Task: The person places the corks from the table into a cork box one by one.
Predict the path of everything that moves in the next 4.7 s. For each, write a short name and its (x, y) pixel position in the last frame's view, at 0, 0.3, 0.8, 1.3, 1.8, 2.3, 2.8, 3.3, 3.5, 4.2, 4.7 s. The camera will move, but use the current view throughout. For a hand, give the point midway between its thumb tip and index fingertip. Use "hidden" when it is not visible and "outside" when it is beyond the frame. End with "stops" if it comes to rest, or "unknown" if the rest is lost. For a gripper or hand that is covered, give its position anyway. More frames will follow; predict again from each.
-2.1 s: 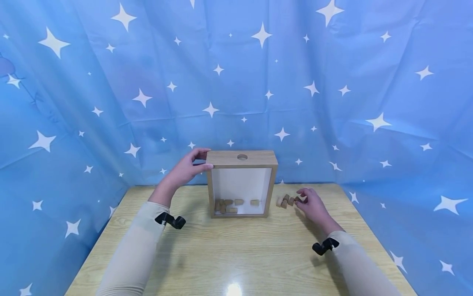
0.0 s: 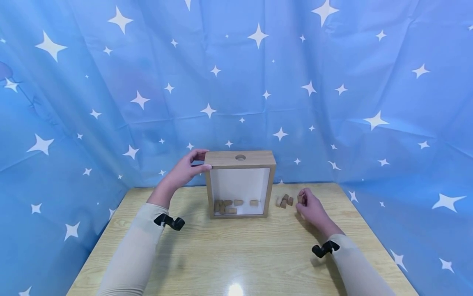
brown wine cork: (300, 199) (299, 195) (296, 188) (292, 175) (290, 163) (280, 150) (259, 151) (246, 152) (240, 156) (244, 205) (244, 205)
right hand: (305, 201) (304, 198) (301, 189) (298, 176) (296, 163) (288, 151) (267, 150) (251, 152) (248, 154) (248, 156) (266, 154)

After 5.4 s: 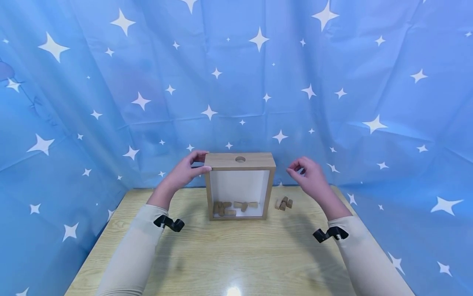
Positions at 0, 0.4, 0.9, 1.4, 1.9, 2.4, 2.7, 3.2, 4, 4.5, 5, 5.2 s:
brown wine cork: (289, 203) (289, 203) (289, 203) (289, 203) (290, 203) (291, 202) (291, 201) (292, 202) (294, 194) (293, 179) (292, 164) (290, 158)
right hand: (294, 170) (299, 176) (298, 188) (297, 197) (296, 200) (295, 202) (294, 203) (297, 204) (297, 194) (298, 179) (297, 163) (296, 158)

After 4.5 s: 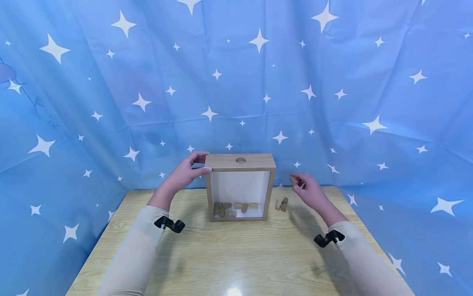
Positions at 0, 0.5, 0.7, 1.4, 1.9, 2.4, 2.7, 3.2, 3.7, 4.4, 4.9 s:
brown wine cork: (293, 180) (292, 164) (290, 159) (282, 153) (267, 152) (254, 154) (248, 154) (243, 158) (240, 160) (251, 210) (251, 210)
right hand: (298, 179) (297, 163) (296, 159) (287, 154) (272, 152) (262, 155) (256, 156) (252, 158) (248, 159) (267, 157) (286, 163)

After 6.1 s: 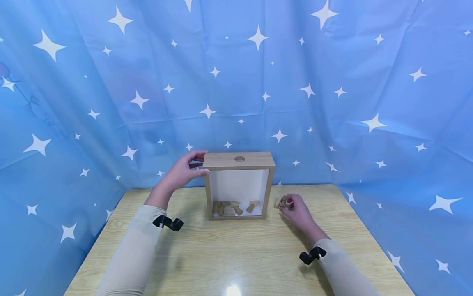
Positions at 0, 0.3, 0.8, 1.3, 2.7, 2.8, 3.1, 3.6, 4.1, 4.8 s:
brown wine cork: (282, 205) (282, 204) (283, 205) (284, 204) (286, 189) (286, 188) (286, 183) (286, 168) (281, 157) (255, 151)
right hand: (288, 204) (287, 204) (287, 205) (290, 207) (293, 190) (294, 188) (295, 182) (296, 169) (290, 156) (263, 150)

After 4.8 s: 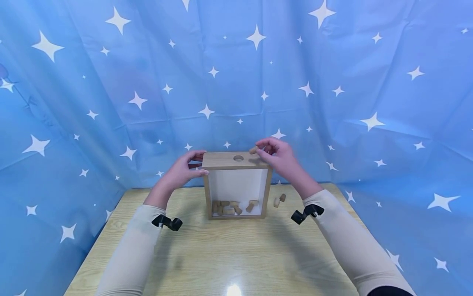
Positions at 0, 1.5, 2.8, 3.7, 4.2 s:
brown wine cork: (253, 150) (244, 201) stops
right hand: (262, 149) (244, 153) (285, 165) (289, 189) (289, 194)

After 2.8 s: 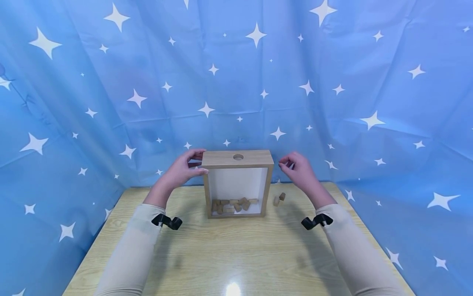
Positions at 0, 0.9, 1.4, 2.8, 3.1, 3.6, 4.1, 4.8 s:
brown wine cork: (282, 197) (282, 197) (284, 195) (286, 196) (288, 194) (289, 195) (293, 195) (291, 184)
right hand: (285, 164) (289, 188) (289, 193) (292, 194) (293, 195) (294, 196) (295, 197) (292, 184)

